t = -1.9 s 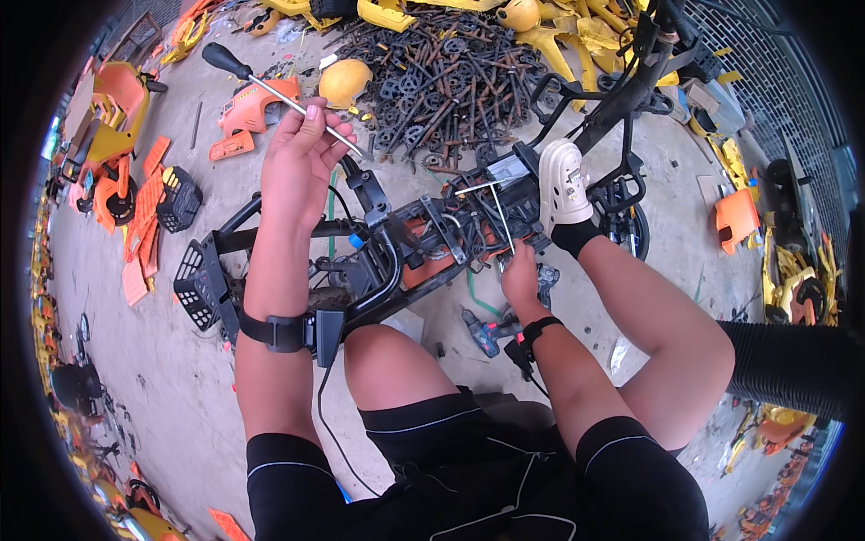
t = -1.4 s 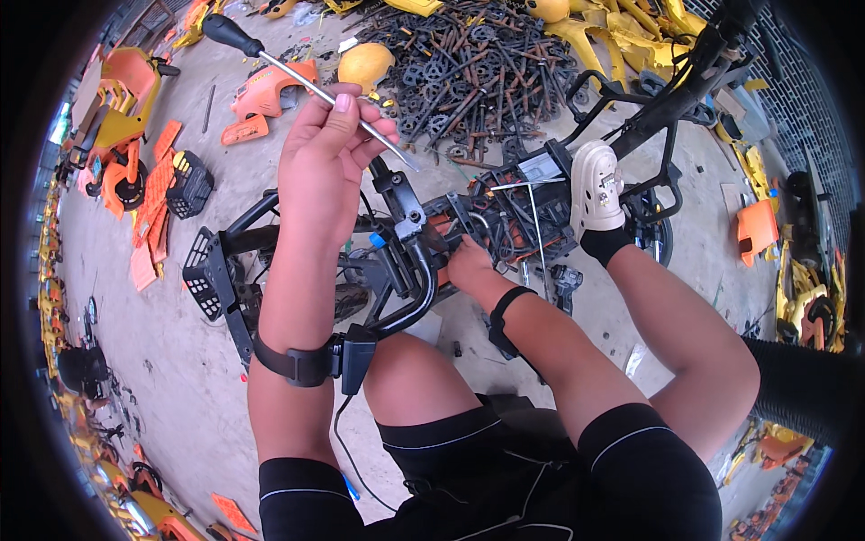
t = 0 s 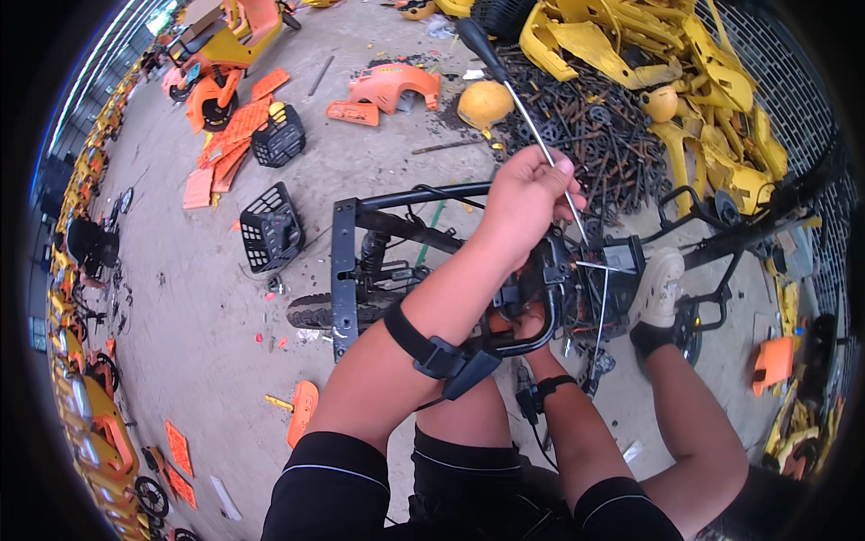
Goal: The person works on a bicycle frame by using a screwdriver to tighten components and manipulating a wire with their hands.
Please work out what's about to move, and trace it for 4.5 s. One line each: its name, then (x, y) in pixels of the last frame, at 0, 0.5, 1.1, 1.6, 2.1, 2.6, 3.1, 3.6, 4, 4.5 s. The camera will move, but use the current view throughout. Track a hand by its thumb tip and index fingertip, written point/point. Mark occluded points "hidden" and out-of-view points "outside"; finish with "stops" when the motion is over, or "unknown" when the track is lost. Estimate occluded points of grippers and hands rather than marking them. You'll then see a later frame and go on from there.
long black-handled flathead screwdriver: (526, 118) (523, 125) (579, 152) (625, 169) (635, 209) (602, 148) (633, 183) (636, 246) (648, 261) (715, 241)
silver bicycle chain: hidden hidden (582, 342) (662, 298) (647, 278) (636, 269) (642, 273) (641, 288) (635, 314) (611, 237)
left hand: (565, 162)/(569, 169) (559, 157)/(565, 164) (590, 193)/(596, 196) (617, 214)/(613, 226) (625, 247)/(628, 245) (613, 222)/(603, 217) (627, 231)/(624, 233) (632, 270)/(633, 278) (638, 263)/(640, 291) (617, 213)/(632, 211)
right hand: (513, 321)/(512, 306) (519, 325)/(524, 321) (601, 348)/(602, 336) (684, 275)/(678, 266) (677, 241)/(663, 242) (654, 232)/(642, 238) (669, 252)/(666, 244) (659, 271)/(659, 248) (656, 260)/(650, 237) (720, 249)/(693, 260)

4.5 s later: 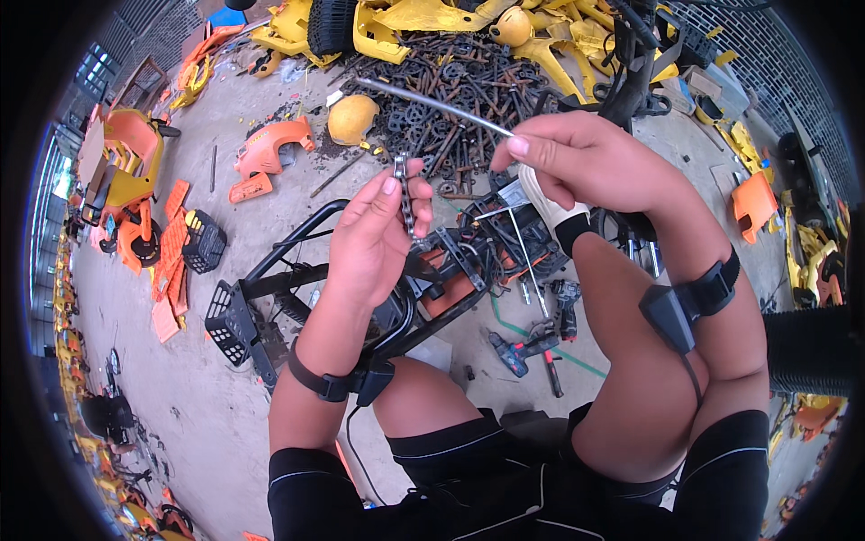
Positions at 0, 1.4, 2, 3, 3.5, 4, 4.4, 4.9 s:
long black-handled flathead screwdriver: (511, 135) (460, 206) (466, 217) (501, 188) (512, 193) (507, 193) (524, 175) (538, 183)
silver bicycle chain: (406, 200) (364, 194) (362, 189) (373, 182) (385, 180) (380, 179) (384, 177) (393, 183)
left hand: (392, 179)/(421, 163) (344, 159)/(350, 138) (346, 164)/(350, 141) (371, 168)/(374, 146) (388, 176)/(380, 158) (381, 178)/(381, 162) (384, 182)/(387, 170) (385, 190)/(387, 176)
right hand: (511, 142)/(505, 169) (462, 216)/(466, 233) (457, 216)/(456, 244) (495, 200)/(505, 204) (506, 203)/(517, 209) (497, 203)/(510, 208) (524, 194)/(521, 187) (525, 207)/(526, 197)

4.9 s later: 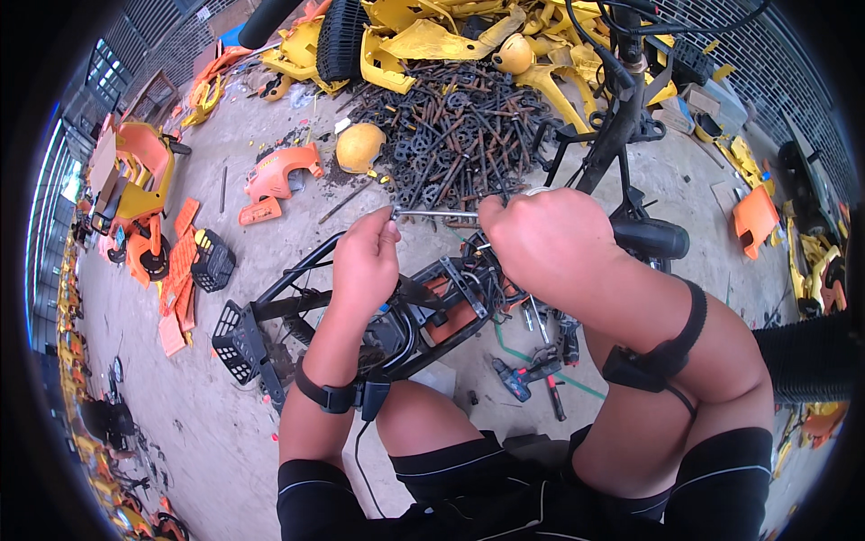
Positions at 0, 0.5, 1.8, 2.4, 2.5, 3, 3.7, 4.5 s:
long black-handled flathead screwdriver: (527, 219) (515, 234) (485, 230) (486, 230) (485, 231) (473, 243) (505, 182) (465, 205)
silver bicycle chain: (395, 219) (399, 222) (376, 223) (376, 222) (376, 222) (370, 229) (406, 224) (438, 249)
left hand: (388, 226)/(389, 212) (389, 226)/(390, 213) (357, 202)/(369, 183) (363, 203)/(374, 184) (362, 203)/(373, 182) (355, 204)/(360, 184) (381, 214)/(401, 198) (419, 236)/(436, 241)
right hand: (515, 243)/(516, 233) (498, 239)/(511, 246) (483, 238)/(483, 240) (483, 238)/(481, 237) (482, 239)/(480, 238) (471, 246)/(475, 253) (467, 196)/(469, 208) (435, 204)/(427, 209)

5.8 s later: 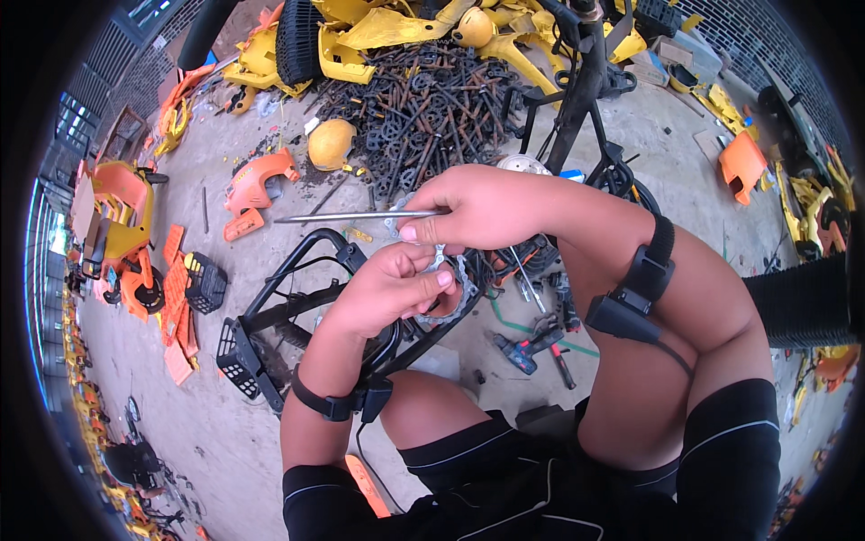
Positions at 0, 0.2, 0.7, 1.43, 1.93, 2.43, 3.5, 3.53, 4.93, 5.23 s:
long black-handled flathead screwdriver: (432, 214) (443, 205) (452, 203) (456, 184) (444, 206) (443, 206) (452, 196) (452, 196) (505, 178) (504, 175)
silver bicycle chain: (439, 264) (440, 253) (447, 247) (439, 250) (435, 254) (432, 251) (442, 256) (442, 256) (372, 210) (374, 208)
left hand: (446, 275)/(455, 269) (443, 265)/(445, 258) (435, 249)/(406, 207) (415, 238)/(406, 220) (415, 237)/(403, 226) (417, 235)/(404, 221) (425, 248)/(421, 227) (426, 249)/(422, 228) (386, 217)/(365, 215) (385, 218)/(366, 213)
right hand: (420, 240)/(419, 237) (436, 227)/(421, 223) (456, 226)/(434, 225) (447, 233)/(427, 211) (433, 243)/(426, 222) (439, 235)/(419, 215) (448, 227)/(440, 225) (447, 228)/(440, 225) (494, 186)/(506, 190) (495, 184)/(507, 187)

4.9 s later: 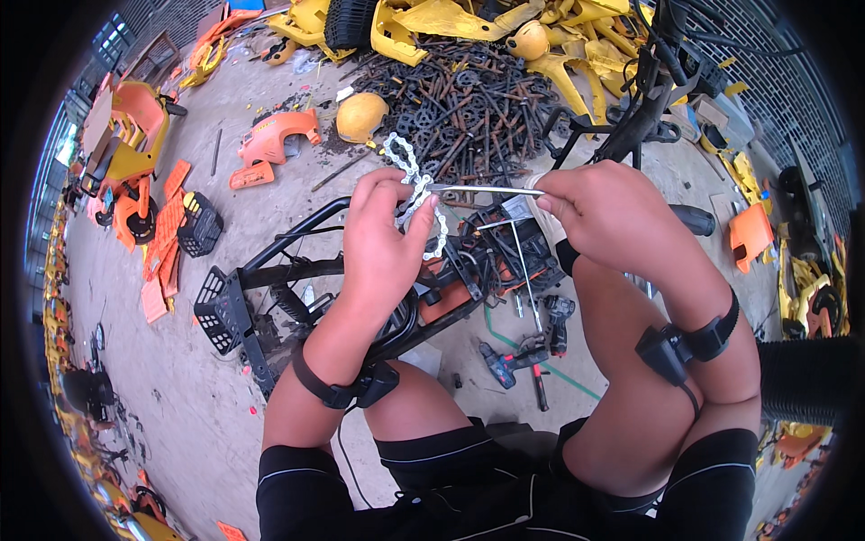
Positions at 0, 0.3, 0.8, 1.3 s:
long black-handled flathead screwdriver: (561, 196) (562, 193) (576, 186) (581, 177)
silver bicycle chain: (418, 192) (422, 190) (434, 199) (468, 235)
left hand: (430, 202)/(409, 195) (430, 203)/(412, 193) (432, 213)/(421, 201) (442, 222)/(433, 204)
right hand: (551, 201)/(558, 208) (552, 200)/(560, 205) (579, 200)/(570, 195) (570, 192)/(568, 188)

